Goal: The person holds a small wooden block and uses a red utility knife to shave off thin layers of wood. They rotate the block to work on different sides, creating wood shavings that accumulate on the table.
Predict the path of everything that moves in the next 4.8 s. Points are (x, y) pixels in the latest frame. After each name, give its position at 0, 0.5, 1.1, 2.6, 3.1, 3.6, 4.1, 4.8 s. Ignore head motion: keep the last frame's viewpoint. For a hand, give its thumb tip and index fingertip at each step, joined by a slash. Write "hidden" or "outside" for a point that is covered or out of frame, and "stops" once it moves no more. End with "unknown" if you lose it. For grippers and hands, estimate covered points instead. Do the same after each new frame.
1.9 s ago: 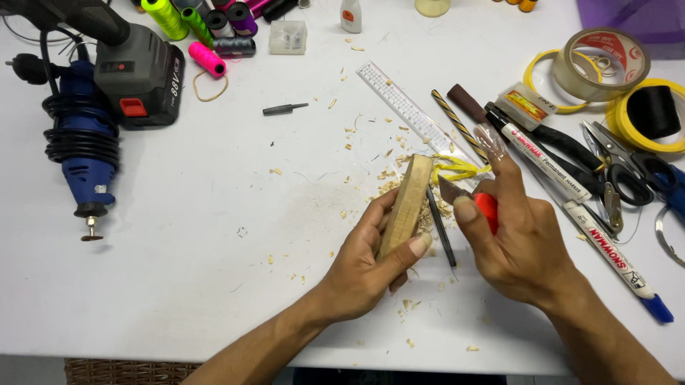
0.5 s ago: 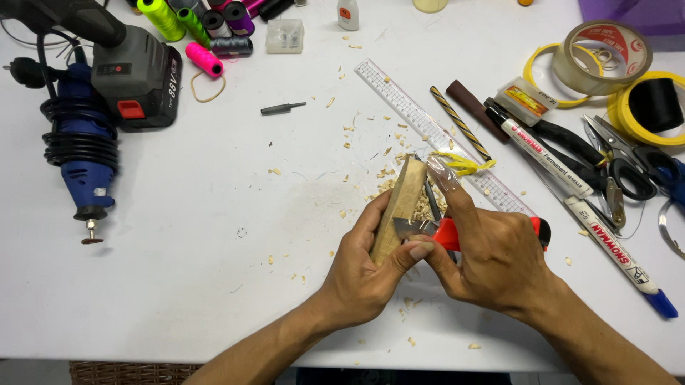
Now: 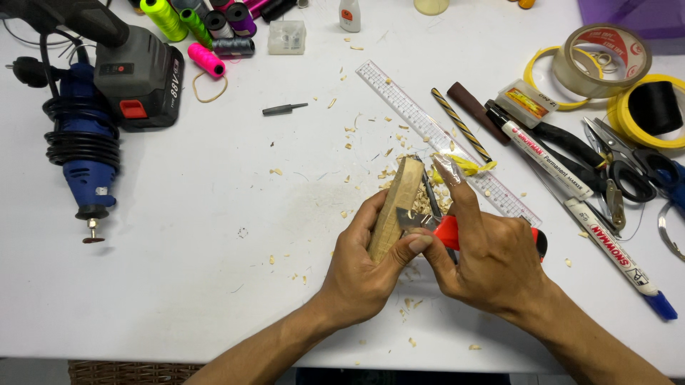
red utility knife: (454, 231) (458, 230) (451, 238) (454, 239) (450, 237) (452, 239) (451, 234) (464, 216)
left hand: (422, 237)/(408, 191) (418, 244)/(405, 189) (408, 266)/(401, 170) (429, 253)/(414, 176) (427, 249)/(414, 191) (431, 252)/(418, 181) (425, 245)/(416, 199) (426, 244)/(408, 193)
right hand: (421, 233)/(447, 162) (427, 236)/(448, 162) (418, 247)/(437, 172) (421, 252)/(440, 174) (418, 246)/(441, 171) (421, 251)/(436, 173) (417, 245)/(443, 166) (439, 208)/(470, 165)

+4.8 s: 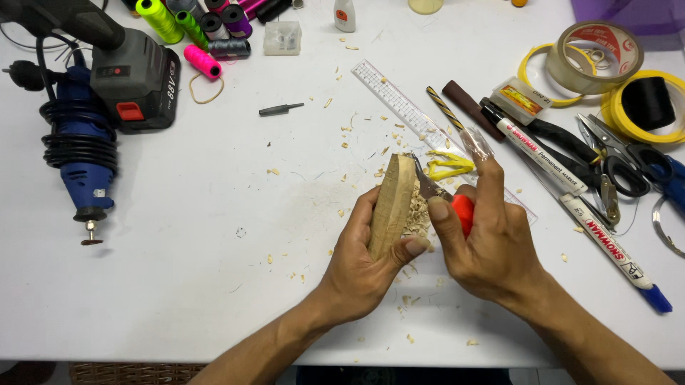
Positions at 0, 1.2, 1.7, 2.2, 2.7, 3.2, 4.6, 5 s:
small wooden block: (392, 207) (398, 212) (392, 212) (390, 210) (402, 213) stops
red utility knife: (460, 212) (447, 238) (445, 235) (455, 227) (448, 239) stops
left hand: (422, 240)/(404, 190) (427, 254)/(419, 194) (425, 248)/(411, 195) (426, 258)/(409, 190) (430, 259)/(418, 175) (428, 254)/(419, 199) (428, 253)/(419, 194) (425, 245)/(415, 205)
right hand: (435, 205)/(466, 162) (418, 246)/(440, 167) (416, 244)/(438, 167) (427, 232)/(453, 154) (417, 251)/(438, 167) (417, 247)/(435, 166) (418, 247)/(439, 177) (410, 249)/(437, 185)

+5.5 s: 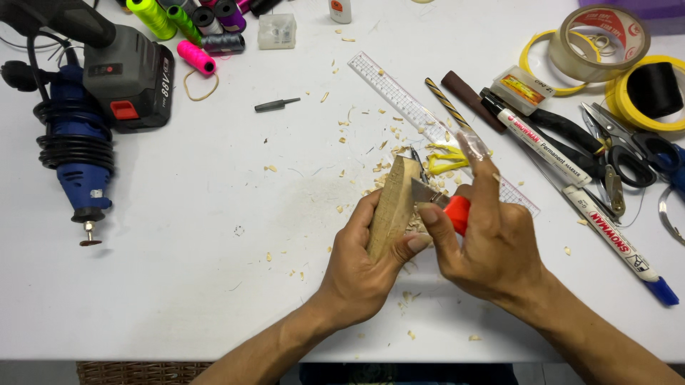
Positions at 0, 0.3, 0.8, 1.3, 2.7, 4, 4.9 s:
small wooden block: (393, 210) (393, 208) (400, 212) (393, 214) (396, 214) (396, 195) (393, 207)
red utility knife: (457, 212) (448, 226) (450, 233) (449, 225) (454, 219) (505, 192) (504, 169)
left hand: (423, 234)/(409, 194) (418, 243)/(413, 188) (420, 246)/(416, 191) (419, 232)/(411, 218) (413, 228)/(409, 207) (363, 197)/(403, 187) (403, 228)/(372, 204)
right hand: (428, 208)/(470, 136) (416, 231)/(440, 157) (419, 241)/(435, 165) (410, 232)/(444, 155) (418, 224)/(451, 150) (459, 182)/(454, 132) (467, 161)/(455, 126)

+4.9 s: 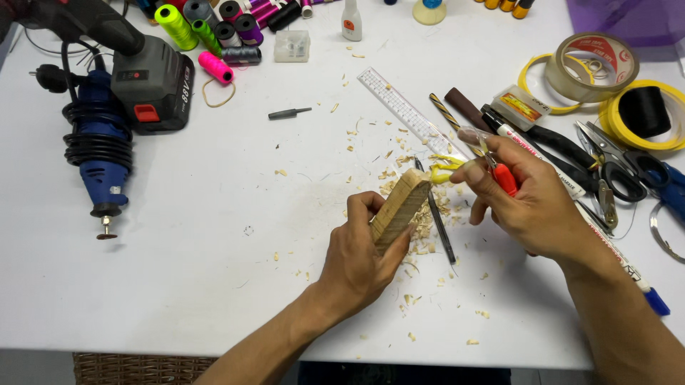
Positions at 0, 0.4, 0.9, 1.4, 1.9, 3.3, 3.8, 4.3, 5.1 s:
small wooden block: (398, 211) (394, 216) (385, 237) (391, 235) (392, 246) (393, 277) (392, 281) stops
red utility knife: (503, 178) (492, 178) (467, 197) (470, 235) (472, 240) (442, 281) (448, 276) (455, 260) (444, 282)
left hand: (408, 230)/(379, 207) (399, 215)/(405, 197) (389, 230)/(383, 211) (389, 236)/(383, 206) (421, 259)/(396, 222) (400, 297)/(398, 242) (416, 296)/(389, 248) (415, 285)/(384, 239) (413, 303)/(394, 247)
right hand: (469, 168)/(459, 137) (480, 175)/(466, 184) (467, 201)/(432, 190) (426, 259)/(413, 196) (458, 246)/(432, 206) (413, 291)/(413, 248) (420, 288)/(419, 244) (436, 274)/(422, 229) (419, 299)/(420, 257)

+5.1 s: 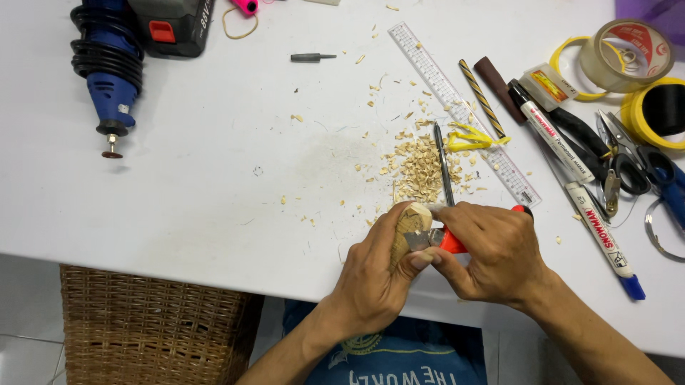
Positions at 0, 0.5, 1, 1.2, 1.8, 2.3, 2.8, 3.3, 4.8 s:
red utility knife: (453, 240) (450, 240) (447, 238) (446, 238) (461, 226) (471, 222) (451, 244) (447, 247) (444, 249)
left hand: (423, 253)/(408, 202) (419, 252)/(401, 208) (421, 248)/(403, 208) (421, 247)/(406, 210) (433, 258)/(402, 209) (419, 250)/(396, 194) (424, 262)/(402, 193) (419, 257)/(406, 212) (417, 262)/(406, 214)
right hand: (427, 252)/(431, 215) (423, 250)/(433, 218) (422, 244)/(434, 219) (423, 244)/(432, 214) (441, 232)/(443, 210) (461, 234)/(444, 205) (430, 254)/(429, 217) (427, 257)/(432, 225) (415, 261)/(433, 227)

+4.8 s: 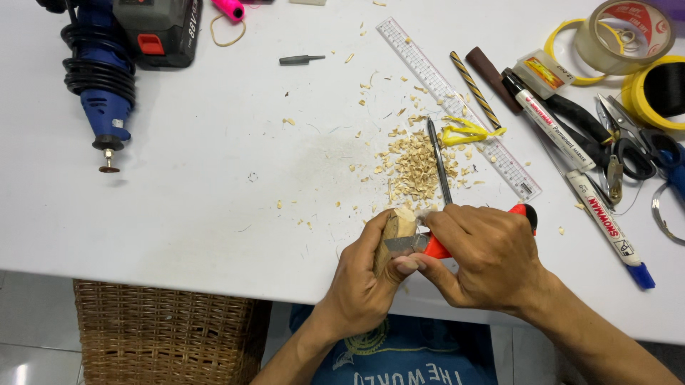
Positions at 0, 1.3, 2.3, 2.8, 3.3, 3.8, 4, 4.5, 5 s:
small wooden block: (394, 238) (387, 242) (393, 233) (385, 239) (383, 225) (394, 234) (396, 233) (389, 238) (391, 240)
red utility knife: (438, 246) (436, 244) (434, 242) (438, 233) (471, 209) (439, 241) stops
left hand: (410, 261)/(399, 212) (409, 259)/(410, 227) (400, 254)/(403, 195) (400, 244)/(404, 225) (404, 232)/(408, 213) (403, 257)/(394, 189) (406, 257)/(393, 190) (401, 256)/(399, 207) (404, 257)/(398, 214)
right hand: (409, 259)/(426, 224) (406, 258)/(425, 229) (406, 253)/(426, 229) (410, 240)/(442, 235) (456, 211)/(444, 199) (411, 250)/(423, 220) (410, 250)/(424, 222) (409, 251)/(427, 229) (410, 252)/(432, 236)

